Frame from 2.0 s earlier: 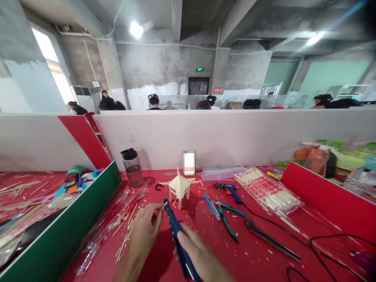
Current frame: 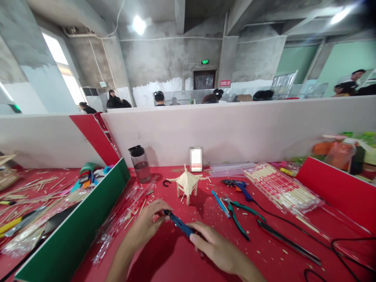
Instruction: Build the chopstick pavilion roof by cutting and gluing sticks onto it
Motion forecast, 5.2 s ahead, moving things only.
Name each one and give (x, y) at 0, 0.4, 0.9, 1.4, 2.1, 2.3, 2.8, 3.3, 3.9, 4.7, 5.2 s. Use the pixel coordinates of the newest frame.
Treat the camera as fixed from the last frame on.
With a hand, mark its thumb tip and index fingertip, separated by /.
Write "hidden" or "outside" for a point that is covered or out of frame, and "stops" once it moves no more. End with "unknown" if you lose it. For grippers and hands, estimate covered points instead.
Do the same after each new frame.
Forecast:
left hand: (169, 215)/(173, 214) (167, 216)/(173, 213) (168, 216)/(174, 216) (168, 218)/(172, 218) (166, 221)/(169, 219) (165, 221)/(169, 220) (165, 221)/(169, 220) (164, 222)/(169, 221) (165, 224)/(171, 222) (165, 225)/(169, 223) (164, 227)/(168, 225)
right hand: (191, 234)/(183, 227) (191, 233)/(183, 227) (192, 234)/(184, 227) (190, 235)/(183, 229) (189, 235)/(183, 231) (190, 236)/(183, 231) (189, 234)/(188, 242) (188, 233)/(187, 240) (187, 236)/(187, 243) (187, 235)/(192, 253) (187, 236)/(188, 248)

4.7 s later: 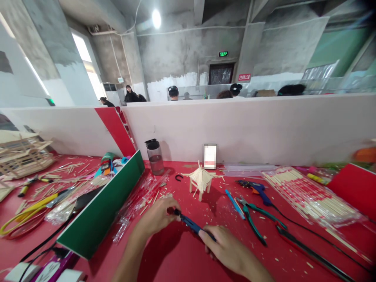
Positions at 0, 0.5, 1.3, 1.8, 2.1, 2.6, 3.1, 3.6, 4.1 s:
right hand: (200, 229)/(204, 247) (200, 230)/(200, 242) (200, 232)/(198, 237) (201, 230)/(198, 237) (201, 229)/(198, 237) (201, 230)/(199, 239) (201, 231)/(198, 236) stops

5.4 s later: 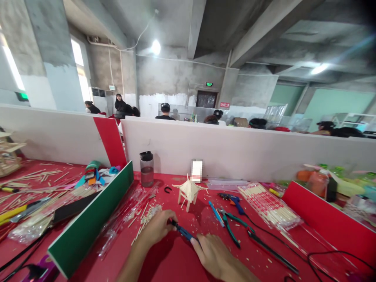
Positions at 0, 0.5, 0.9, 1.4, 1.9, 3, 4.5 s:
dark blue ratchet cutter: (185, 233) (186, 233) (189, 234) (193, 232) (194, 231) (183, 238) (183, 238)
short wooden stick piece: hidden hidden hidden hidden hidden (194, 218) (193, 190)
left hand: (172, 227)/(178, 226) (173, 228)/(179, 225) (175, 227)/(181, 225) (179, 219)/(184, 222) (182, 218)/(185, 222) (192, 218)/(192, 220) (192, 190)/(194, 191)
right hand: (196, 238)/(198, 247) (196, 237)/(200, 247) (198, 237)/(202, 246) (201, 230)/(204, 252) (202, 235)/(205, 240) (197, 217)/(194, 219) (203, 197)/(202, 200)

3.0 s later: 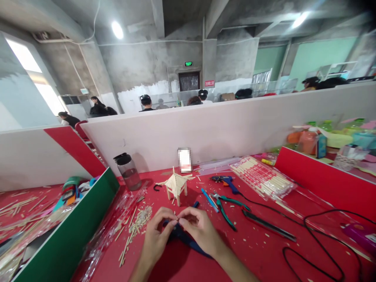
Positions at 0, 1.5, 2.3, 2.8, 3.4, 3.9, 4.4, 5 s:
short wooden stick piece: (177, 220) (172, 188) (176, 191) stops
left hand: (176, 220)/(176, 222) (171, 189)/(174, 190) (171, 195)/(178, 190) (170, 197)/(178, 193) stops
right hand: (179, 219)/(178, 220) (184, 193)/(185, 196) (179, 192)/(182, 197) (180, 194)/(182, 199) stops

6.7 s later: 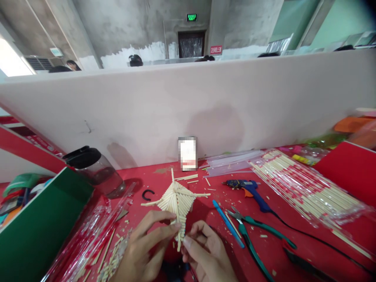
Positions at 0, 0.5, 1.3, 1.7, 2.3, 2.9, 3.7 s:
short wooden stick piece: (179, 223) (178, 224) (188, 266) outside (171, 252) (169, 237) (166, 235)
blue hot glue gun: (247, 186) (247, 186) (247, 186) (247, 186) (247, 186) (246, 186) (261, 187)
left hand: (164, 234)/(180, 231) (163, 233)/(179, 229) (176, 267)/(191, 275) (173, 281)/outside (162, 249)/(171, 261) (159, 234)/(164, 240) (158, 231)/(164, 238)
right hand: (184, 236)/(192, 237) (185, 237)/(192, 238) (194, 267)/(201, 255) outside/(201, 268) (213, 231)/(217, 227) (253, 194)/(258, 191) (280, 203)/(271, 209)

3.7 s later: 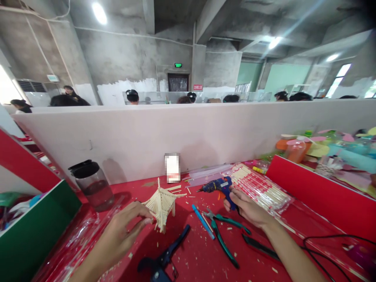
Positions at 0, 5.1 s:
left hand: (147, 217)/(152, 223) (154, 227)/(157, 232)

